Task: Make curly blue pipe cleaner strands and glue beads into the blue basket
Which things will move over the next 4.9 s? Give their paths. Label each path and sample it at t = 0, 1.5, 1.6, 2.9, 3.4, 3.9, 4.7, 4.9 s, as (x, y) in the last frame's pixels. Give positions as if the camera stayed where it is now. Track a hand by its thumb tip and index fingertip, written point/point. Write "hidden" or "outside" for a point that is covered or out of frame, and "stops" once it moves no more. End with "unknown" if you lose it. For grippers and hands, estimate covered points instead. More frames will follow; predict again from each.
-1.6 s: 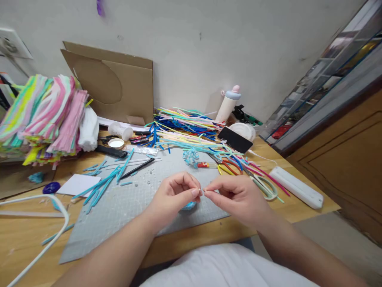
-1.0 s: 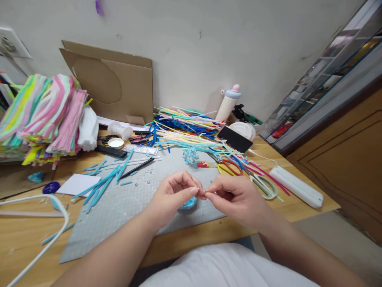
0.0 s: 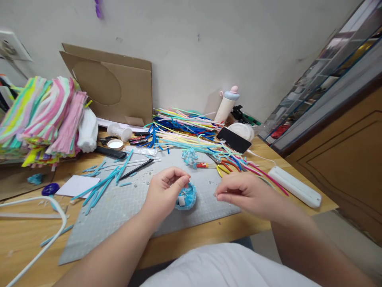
yellow hot glue gun: hidden hidden hidden outside outside outside (242, 196) (256, 180)
left hand: (190, 178)/(190, 182) (201, 195)/(196, 201) (203, 196)/(199, 200) outside unknown
right hand: (217, 195)/(218, 201) (226, 162)/(226, 159) (225, 164)/(227, 161) (221, 209)/(216, 208) (234, 225)/(231, 230) (223, 233)/(218, 236) (233, 195)/(227, 188) (248, 179)/(243, 176)

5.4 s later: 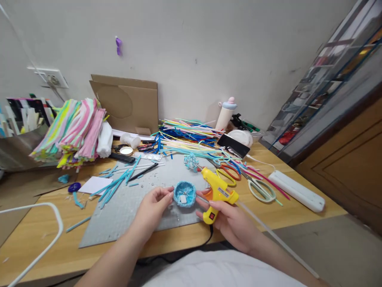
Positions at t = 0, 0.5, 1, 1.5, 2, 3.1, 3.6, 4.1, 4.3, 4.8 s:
yellow hot glue gun: (217, 191) (228, 148) (205, 171) (202, 173) (205, 180) stops
small clear bead: hidden (166, 176) (174, 180) (173, 186) stops
left hand: (177, 191)/(171, 198) (170, 175)/(165, 180) (176, 180)/(173, 184) (173, 184)/(170, 189) (175, 186)/(171, 190) stops
right hand: (210, 200)/(206, 191) (225, 157)/(221, 150) (203, 177)/(200, 184) (205, 179)/(201, 192) (209, 186)/(206, 203) (207, 186)/(211, 206) (205, 185)/(209, 203) stops

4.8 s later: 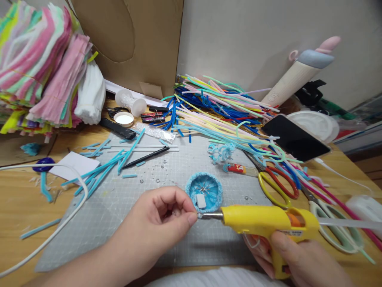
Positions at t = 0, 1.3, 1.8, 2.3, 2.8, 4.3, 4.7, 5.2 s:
yellow hot glue gun: (273, 227) (274, 227) (276, 227) (274, 225) (275, 227) (249, 205) (260, 197) (256, 198)
blue pipe cleaner basket: (204, 194) (204, 194) (204, 194) (204, 194) (204, 194) (195, 208) (199, 208) (202, 208)
small clear bead: (200, 216) (200, 216) (201, 216) (202, 215) (200, 216) (179, 208) hidden hidden
left hand: (199, 216)/(191, 221) (199, 216)/(193, 221) (199, 217)/(193, 222) (201, 216)/(194, 221) (199, 215)/(193, 221) (181, 206)/(176, 212) (187, 202)/(189, 206) (185, 200)/(185, 205)
right hand: (263, 230)/(263, 259) (274, 231)/(266, 260) (276, 231)/(259, 256) (270, 227)/(255, 246) (271, 232)/(253, 248) (239, 224)/(227, 205) (249, 218)/(236, 195) (246, 217)/(230, 192)

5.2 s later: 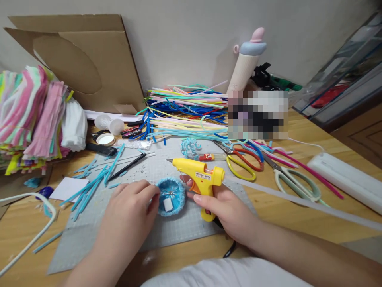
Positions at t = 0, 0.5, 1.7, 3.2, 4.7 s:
yellow hot glue gun: (201, 179) (197, 183) (196, 187) (195, 185) (336, 197)
left hand: (157, 195)/(159, 199) (158, 194)/(158, 198) (157, 194)/(156, 198) (158, 189)/(158, 198) (194, 195)/(205, 190)
right hand: (192, 195)/(184, 179) (190, 201)/(183, 190) (189, 207)/(177, 192) (188, 206)/(175, 186) (332, 202)/(295, 204)

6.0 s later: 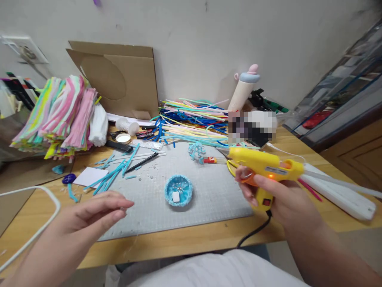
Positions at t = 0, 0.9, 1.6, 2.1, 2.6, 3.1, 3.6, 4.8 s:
yellow hot glue gun: (266, 171) (214, 197) (216, 200) (219, 204) (215, 200) (218, 202) (219, 203) (214, 200)
small clear bead: (133, 203) (173, 201) stops
left hand: (123, 209)/(126, 209) (170, 200)/(169, 206) (170, 200)/(172, 204) (170, 201)/(171, 206) stops
right hand: (252, 174)/(243, 172) (211, 202)/(205, 216) (213, 201)/(210, 220) (215, 205)/(216, 226) (210, 202)/(215, 219) (211, 204)/(221, 223) (212, 205)/(223, 227) (213, 202)/(206, 210)

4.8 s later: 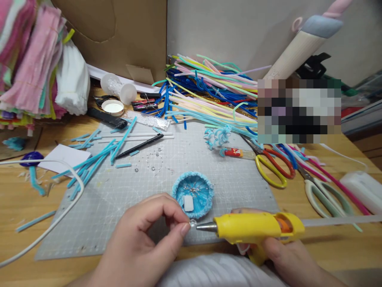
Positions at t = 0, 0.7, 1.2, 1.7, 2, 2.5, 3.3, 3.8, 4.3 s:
yellow hot glue gun: (259, 230) (287, 200) (270, 196) (293, 207) stops
blue pipe cleaner basket: (193, 195) (193, 195) (193, 195) (193, 197) (196, 210) (196, 208) (193, 214) (191, 217) (191, 218)
small clear bead: (193, 224) (170, 209) (166, 242) (169, 241) (175, 206) (181, 219) (189, 225) hidden hidden
left hand: (182, 220)/(184, 233) (167, 209)/(165, 213) (167, 242)/(162, 250) (171, 241)/(168, 251) (178, 207)/(175, 213) (179, 220)/(182, 228) (181, 226)/(185, 233) (181, 226)/(183, 230) (179, 227)/(184, 233)
right hand: (263, 240)/(232, 230) (279, 204)/(261, 201) (270, 191)/(295, 215) (209, 186)/(191, 164) (247, 232)/(218, 204) (212, 238)/(210, 190) (203, 250)/(197, 199) (203, 253)/(194, 207) (204, 253)/(195, 206)

